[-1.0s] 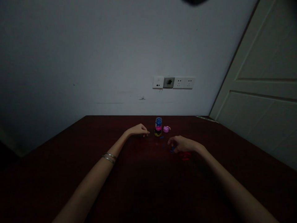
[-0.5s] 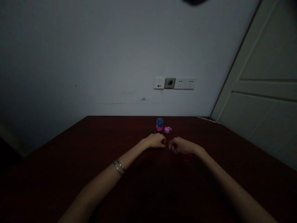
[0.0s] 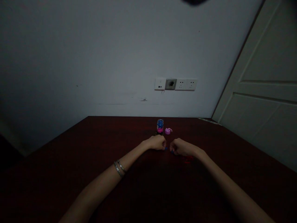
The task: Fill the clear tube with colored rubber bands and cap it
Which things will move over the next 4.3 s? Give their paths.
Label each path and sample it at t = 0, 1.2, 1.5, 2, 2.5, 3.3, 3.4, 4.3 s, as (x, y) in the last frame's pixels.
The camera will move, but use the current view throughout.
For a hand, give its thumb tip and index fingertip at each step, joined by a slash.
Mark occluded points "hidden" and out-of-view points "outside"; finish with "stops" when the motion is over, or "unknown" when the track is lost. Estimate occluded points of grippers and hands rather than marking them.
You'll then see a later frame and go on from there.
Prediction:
bunch of blue rubber bands: (173, 152) (170, 144) (169, 142) (164, 117) (160, 121) hidden hidden hidden
blue rubber band: (163, 140) (163, 140) (163, 140) (163, 140) (163, 140) (163, 140) (163, 140) (166, 131)
left hand: (163, 148)/(165, 149) (149, 124)/(149, 126) (144, 129)/(144, 131) stops
right hand: (178, 153)/(171, 153) (174, 152)/(171, 153) (172, 141)/(169, 141) (166, 117)/(164, 116) (161, 119)/(160, 119) (167, 120)/(166, 121) (167, 127)/(166, 129) (167, 131)/(167, 132)

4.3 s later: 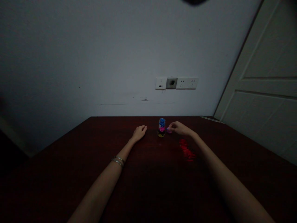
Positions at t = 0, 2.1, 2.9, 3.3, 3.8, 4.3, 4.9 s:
bunch of red rubber bands: hidden hidden hidden hidden (182, 142) (182, 142) (183, 133)
right hand: (169, 130)/(169, 131) (160, 134)/(159, 130) (159, 135)/(160, 130) (176, 134)/(174, 130) (185, 143)/(182, 140) (184, 142)/(182, 140) (184, 135)/(183, 135)

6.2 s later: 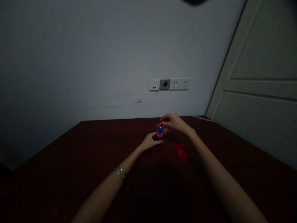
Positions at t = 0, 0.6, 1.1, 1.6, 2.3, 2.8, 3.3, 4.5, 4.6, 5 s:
bunch of red rubber bands: hidden hidden (180, 151) (182, 152) (167, 122) (160, 123) (160, 126) (159, 126) (159, 126) hidden
left hand: (163, 143)/(162, 136) (159, 136)/(156, 125) (181, 154)/(181, 149) (181, 153)/(181, 154) (165, 123)/(167, 124) (160, 124)/(162, 125) (160, 125)/(157, 129) (160, 120)/(158, 124) (158, 118)/(157, 122) (150, 136)/(150, 135)
right hand: (162, 123)/(160, 122) (174, 120)/(174, 121) (183, 128)/(183, 130) (183, 129)/(183, 131) (183, 130)/(183, 132) (183, 130)/(183, 132) (183, 130)/(183, 132) (183, 130)/(183, 132) (183, 130)/(183, 132) (181, 133)/(179, 133)

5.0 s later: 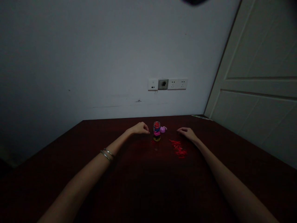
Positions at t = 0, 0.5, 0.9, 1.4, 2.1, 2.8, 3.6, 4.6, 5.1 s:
red rubber band: hidden (155, 144) (151, 142) (155, 118) hidden hidden hidden hidden hidden
bunch of red rubber bands: hidden (174, 142) (174, 143) (174, 142) (173, 136) (157, 123) hidden hidden hidden
left hand: (149, 133)/(148, 133) (155, 145)/(152, 142) (149, 143)/(150, 144) (154, 120)/(154, 120) (157, 120)/(157, 119) (159, 131)/(160, 129) (159, 131)/(159, 130) (160, 132)/(161, 128) (168, 121)/(167, 117)
right hand: (179, 131)/(177, 132) (175, 144)/(172, 140) (175, 143)/(175, 143) (176, 142)/(175, 143) (174, 135)/(173, 135) (159, 122)/(157, 123) (149, 120)/(157, 130) (161, 111)/(162, 119) (186, 131)/(183, 133)

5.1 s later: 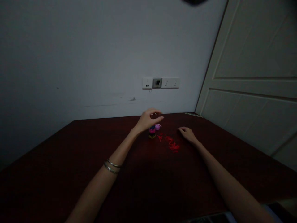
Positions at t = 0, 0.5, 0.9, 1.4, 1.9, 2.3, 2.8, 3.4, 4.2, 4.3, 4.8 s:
clear plastic tube: (152, 131) (152, 131) (152, 131) (152, 131) (152, 131) (152, 131) (152, 131) (152, 129) (144, 121) (143, 122) (145, 126)
bunch of red rubber bands: (174, 146) (174, 146) (176, 145) (172, 141) (153, 117) (152, 120) (152, 121) hidden hidden hidden hidden
left hand: (163, 118)/(162, 114) (179, 151)/(176, 144) (175, 148)/(176, 147) (171, 141)/(173, 141) (153, 118)/(156, 118) (151, 120)/(153, 120) (152, 120)/(153, 121) (153, 123)/(152, 116) (147, 121)/(147, 119) (146, 122)/(146, 120) (148, 127)/(148, 125)
right hand: (179, 128)/(177, 129) (180, 129)/(177, 130) (180, 129)/(177, 130) (180, 129)/(177, 130) (180, 129)/(177, 131) (180, 129)/(177, 131) (180, 129)/(177, 130) (180, 129)/(177, 131) (162, 128)/(159, 128) (156, 131)/(153, 131) (155, 132)/(154, 132)

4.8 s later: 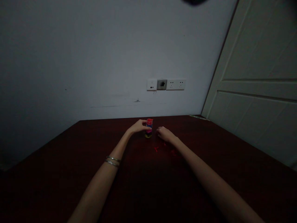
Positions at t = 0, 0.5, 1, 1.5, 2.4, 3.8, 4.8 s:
clear plastic tube: (149, 128) (155, 129) stops
bunch of red rubber bands: hidden hidden hidden hidden (172, 149) (173, 149) (156, 121)
left hand: (151, 129)/(152, 127) (157, 131)/(157, 127) (159, 131)/(158, 128) (151, 134)/(151, 131) (167, 148)/(169, 147) (171, 151)/(174, 151) (155, 119)/(158, 119)
right hand: (159, 134)/(157, 135) (169, 136)/(167, 135) (167, 134)/(164, 134) (173, 134)/(172, 136) (173, 140)/(172, 142) (176, 138)/(172, 138) (176, 138)/(172, 139)

